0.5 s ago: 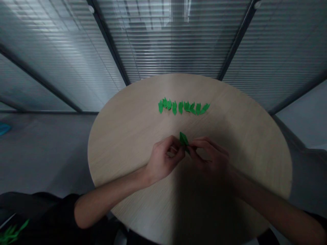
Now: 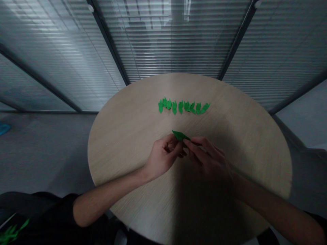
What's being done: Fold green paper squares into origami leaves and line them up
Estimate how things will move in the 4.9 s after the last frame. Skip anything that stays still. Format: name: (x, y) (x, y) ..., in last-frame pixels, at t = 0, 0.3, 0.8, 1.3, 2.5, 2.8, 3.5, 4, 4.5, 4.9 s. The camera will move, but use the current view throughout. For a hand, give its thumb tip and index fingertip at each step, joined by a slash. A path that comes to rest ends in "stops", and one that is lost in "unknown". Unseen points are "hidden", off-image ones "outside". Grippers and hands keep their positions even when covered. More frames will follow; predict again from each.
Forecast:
left hand: (186, 143)/(184, 145) (187, 145)/(183, 145) (188, 151)/(181, 146) (184, 151)/(181, 147) (188, 143)/(183, 146) (185, 138)/(182, 143) (180, 138)/(180, 142) (181, 139)/(179, 145) (177, 136)/(177, 143) (185, 146)/(183, 151)
right hand: (190, 151)/(181, 142) (192, 145)/(185, 142) (187, 148)/(186, 144) (189, 150)/(189, 147) (190, 150)/(184, 147) (191, 148)/(188, 146) (185, 145)/(185, 147) (184, 146)/(186, 150) (195, 136)/(194, 145) (189, 147)/(189, 148)

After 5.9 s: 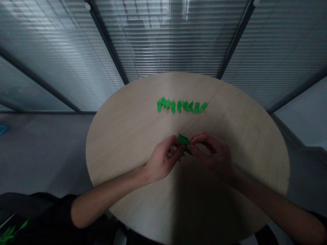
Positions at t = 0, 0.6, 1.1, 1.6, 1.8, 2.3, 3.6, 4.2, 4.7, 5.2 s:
green folded origami paper: (185, 142) (185, 143) (185, 142) (183, 147) (181, 145) (179, 148) (182, 152) (182, 149) (182, 146) (184, 143)
left hand: (185, 146)/(185, 150) (184, 144)/(180, 150) (185, 144)/(182, 151) (189, 143)/(185, 155) (188, 141)/(184, 153) (183, 137)/(177, 152) (188, 142)/(179, 155) (173, 130)/(172, 148) (186, 141)/(180, 149) (185, 142)/(181, 149)
right hand: (190, 147)/(191, 147) (185, 145)/(186, 148) (185, 146)/(184, 150) (182, 152)/(181, 159) (181, 153)/(180, 161) (178, 157)/(179, 166) (179, 155)/(180, 166) (180, 153)/(183, 163) (182, 149)/(180, 162) (183, 148)/(181, 157)

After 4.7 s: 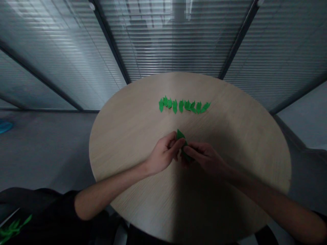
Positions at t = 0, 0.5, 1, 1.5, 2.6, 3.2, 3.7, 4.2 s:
green folded origami paper: (183, 145) (185, 142) (186, 143) (186, 142) (188, 142) (187, 142) (188, 141) (189, 140)
left hand: (187, 140)/(181, 148) (186, 141)/(182, 148) (184, 141)/(179, 135) (187, 142)/(182, 141) (182, 150)/(190, 148) (182, 152)/(189, 149) (180, 153)/(189, 149) (178, 152)/(188, 147)
right hand: (183, 148)/(181, 160) (184, 147)/(182, 156) (185, 145)/(187, 155) (184, 144)/(185, 154) (186, 144)/(188, 155) (186, 144)/(184, 153) (189, 142)/(183, 149) (190, 140)/(184, 149)

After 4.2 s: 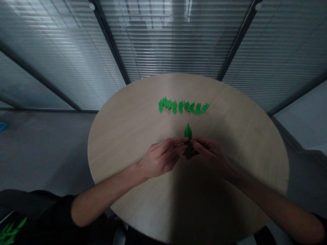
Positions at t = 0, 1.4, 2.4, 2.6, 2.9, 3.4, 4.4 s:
left hand: (178, 153)/(188, 148) (188, 143)/(184, 148) (189, 145)/(182, 150) (189, 146)/(182, 149) (190, 146)/(181, 149) (183, 148)/(188, 139) (187, 146)/(191, 142)

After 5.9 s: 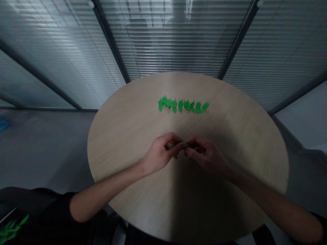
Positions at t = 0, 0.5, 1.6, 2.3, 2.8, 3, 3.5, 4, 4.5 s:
left hand: (186, 144)/(183, 147) (184, 138)/(182, 142) (186, 140)/(182, 146) (188, 143)/(183, 146) (187, 144)/(184, 144) (187, 143)/(184, 144) (186, 143)/(185, 142) (184, 141)/(179, 138) (185, 141)/(179, 138)
right hand: (184, 149)/(185, 152) (185, 143)/(187, 148) (180, 150)/(182, 157) (181, 148)/(181, 156) (184, 145)/(186, 153) (184, 145)/(183, 153) (186, 143)/(185, 147) (188, 141)/(185, 142) (190, 142)/(190, 142)

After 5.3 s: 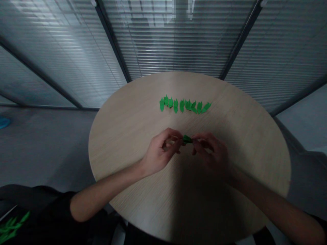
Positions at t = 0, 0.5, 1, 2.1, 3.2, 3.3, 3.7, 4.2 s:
left hand: (182, 141)/(182, 139) (181, 144)/(180, 142) (186, 146)/(184, 144) (185, 145)/(182, 145) (184, 145)/(180, 145) (184, 145)/(180, 145) (185, 146)/(180, 146) (188, 145)/(183, 146)

